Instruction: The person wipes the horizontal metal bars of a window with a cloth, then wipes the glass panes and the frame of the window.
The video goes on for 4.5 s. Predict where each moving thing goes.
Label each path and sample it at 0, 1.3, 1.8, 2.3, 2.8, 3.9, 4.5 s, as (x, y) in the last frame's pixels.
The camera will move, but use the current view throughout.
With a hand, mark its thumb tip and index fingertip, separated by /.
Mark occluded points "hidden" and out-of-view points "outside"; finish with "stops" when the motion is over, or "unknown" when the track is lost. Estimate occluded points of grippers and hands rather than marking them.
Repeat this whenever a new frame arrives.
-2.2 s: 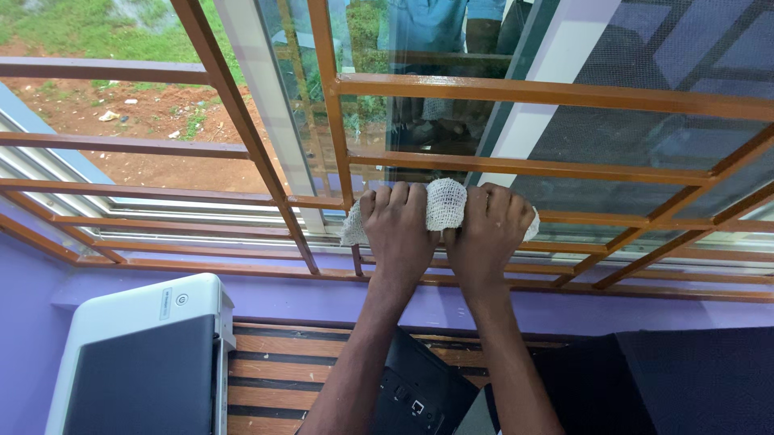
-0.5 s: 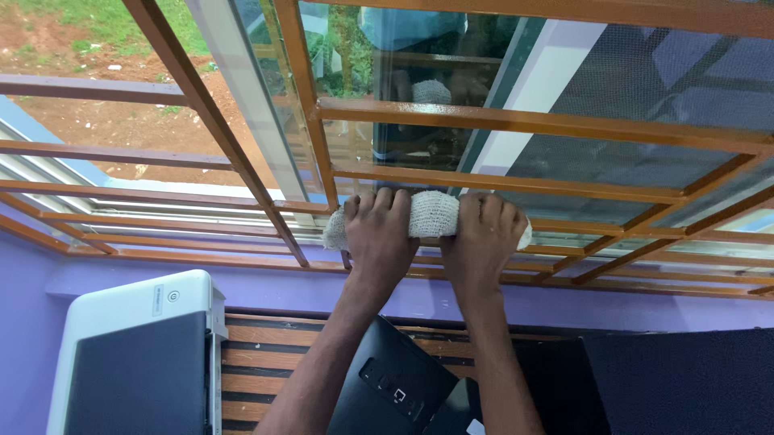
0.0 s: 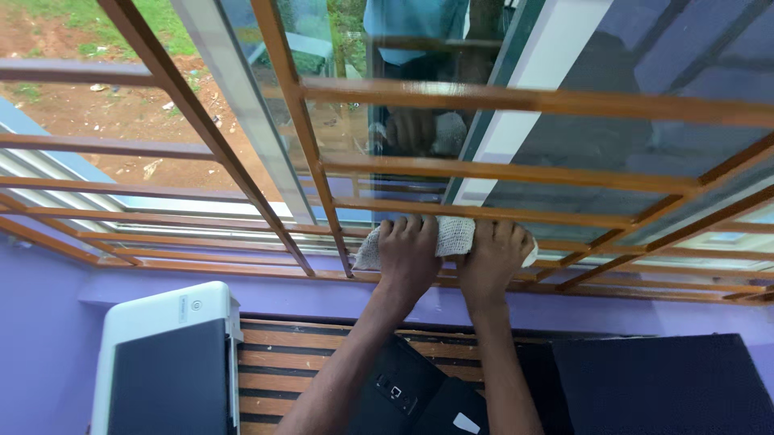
white mesh cloth: (453, 236) (441, 246) (513, 251) (406, 249) (513, 270) (420, 291) (411, 260)
left hand: (429, 248)/(428, 225) (422, 262)/(418, 249) (492, 261)/(493, 231) (398, 255)/(392, 237) (493, 287)/(488, 245) (394, 291)/(406, 263) (383, 267)/(391, 243)
right hand: (470, 236)/(478, 214) (459, 260)/(462, 233) (523, 254)/(537, 225) (414, 262)/(433, 232) (527, 279)/(539, 243) (442, 302)/(443, 263) (434, 265)/(436, 234)

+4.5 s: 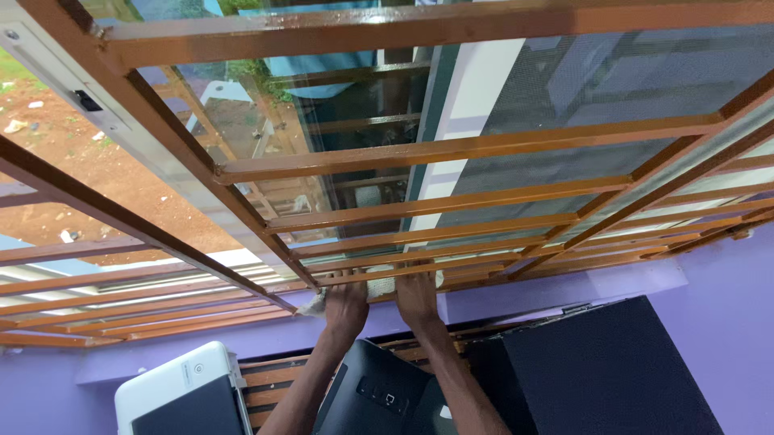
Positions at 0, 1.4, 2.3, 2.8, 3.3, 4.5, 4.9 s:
white mesh cloth: (381, 285) (375, 288) (443, 278) (373, 286) (435, 275) (376, 299) (430, 285)
left hand: (358, 297)/(360, 275) (362, 301)/(363, 279) (431, 282)/(425, 257) (361, 299)/(361, 280) (420, 281)/(415, 258) (359, 308)/(359, 288) (414, 297)/(413, 276)
right hand: (402, 284)/(398, 257) (388, 285)/(396, 261) (456, 269)/(465, 248) (386, 286)/(393, 258) (446, 269)/(455, 247) (399, 295)/(394, 271) (446, 277)/(452, 257)

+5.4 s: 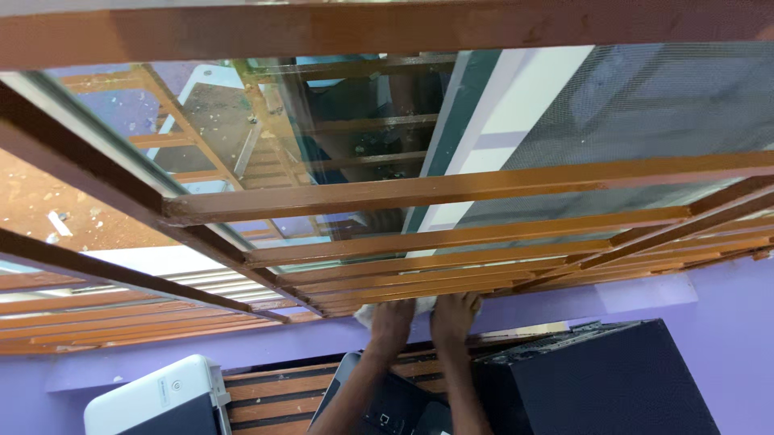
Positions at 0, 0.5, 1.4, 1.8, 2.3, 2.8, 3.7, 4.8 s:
white mesh cloth: (424, 304) (376, 304) (393, 308) (382, 374) outside outside outside outside
left hand: (404, 311)/(408, 292) (359, 317)/(362, 296) (376, 320)/(381, 300) (362, 376)/(365, 355) outside outside outside outside
right hand: (443, 302)/(451, 281) (398, 299)/(402, 271) (413, 305)/(419, 278) (401, 390)/(401, 356) outside outside outside outside

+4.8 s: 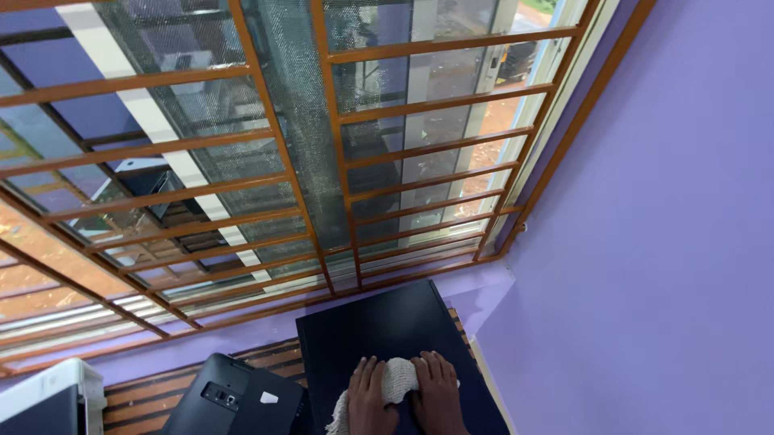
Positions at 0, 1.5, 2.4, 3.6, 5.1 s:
white mesh cloth: (398, 379) (410, 200) (456, 180) (435, 187) (432, 186)
left hand: (381, 404)/(380, 362) (388, 218)/(387, 193) (437, 193)/(436, 179) (421, 208)/(411, 185) (422, 206)/(409, 182)
right hand: (415, 391)/(413, 358) (431, 204)/(427, 178) (470, 182)/(473, 166) (448, 182)/(453, 172) (447, 180)/(452, 173)

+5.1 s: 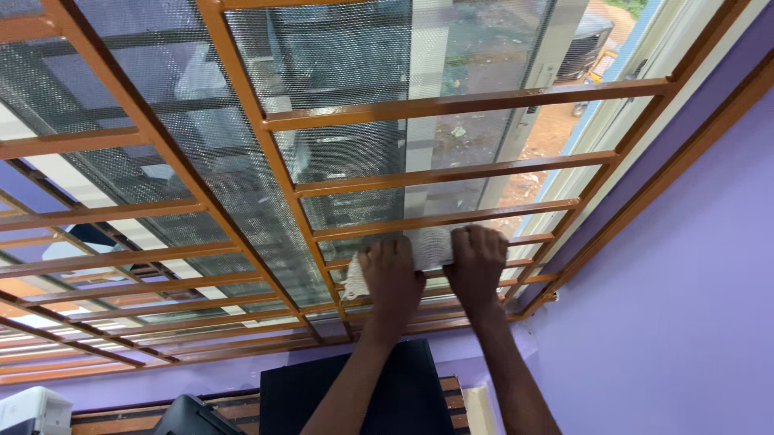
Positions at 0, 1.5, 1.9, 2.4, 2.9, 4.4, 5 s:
white mesh cloth: (431, 248) (437, 250) (478, 243) (416, 257) (400, 293) (393, 219) (497, 204)
left hand: (417, 270)/(403, 239) (413, 271)/(411, 245) (452, 260)/(455, 244) (395, 281)/(397, 244) (362, 305)/(374, 272) (378, 249)/(369, 210) (463, 212)/(461, 201)
right hand: (450, 243)/(457, 236) (464, 245)/(468, 240) (499, 240)/(501, 232) (442, 260)/(443, 243) (438, 288)/(432, 260) (417, 212)/(424, 196) (512, 193)/(519, 182)

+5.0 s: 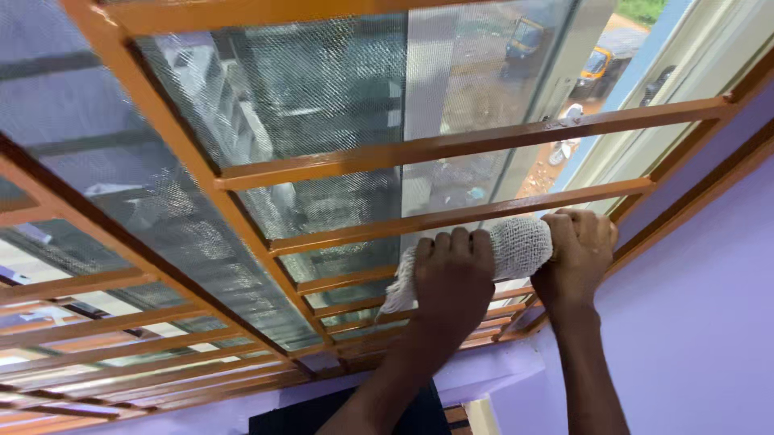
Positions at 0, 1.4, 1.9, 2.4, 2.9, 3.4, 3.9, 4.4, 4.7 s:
white mesh cloth: (514, 248) (398, 310) (479, 277) (419, 283) (426, 282) (476, 274) (407, 333) (401, 313) (424, 305)
left hand: (472, 259)/(470, 246) (365, 336)/(373, 293) (444, 295)/(445, 269) (396, 309)/(396, 274) (402, 309)/(393, 269) (446, 297)/(451, 268) (376, 356)/(381, 320) (372, 330)/(374, 295) (396, 320)/(395, 289)
right hand: (530, 231)/(539, 220) (420, 315)/(418, 289) (509, 266)/(509, 254) (448, 280)/(452, 265) (455, 270)/(459, 262) (491, 264)/(496, 254) (444, 334)/(434, 303) (437, 318)/(424, 283) (456, 298)/(450, 276)

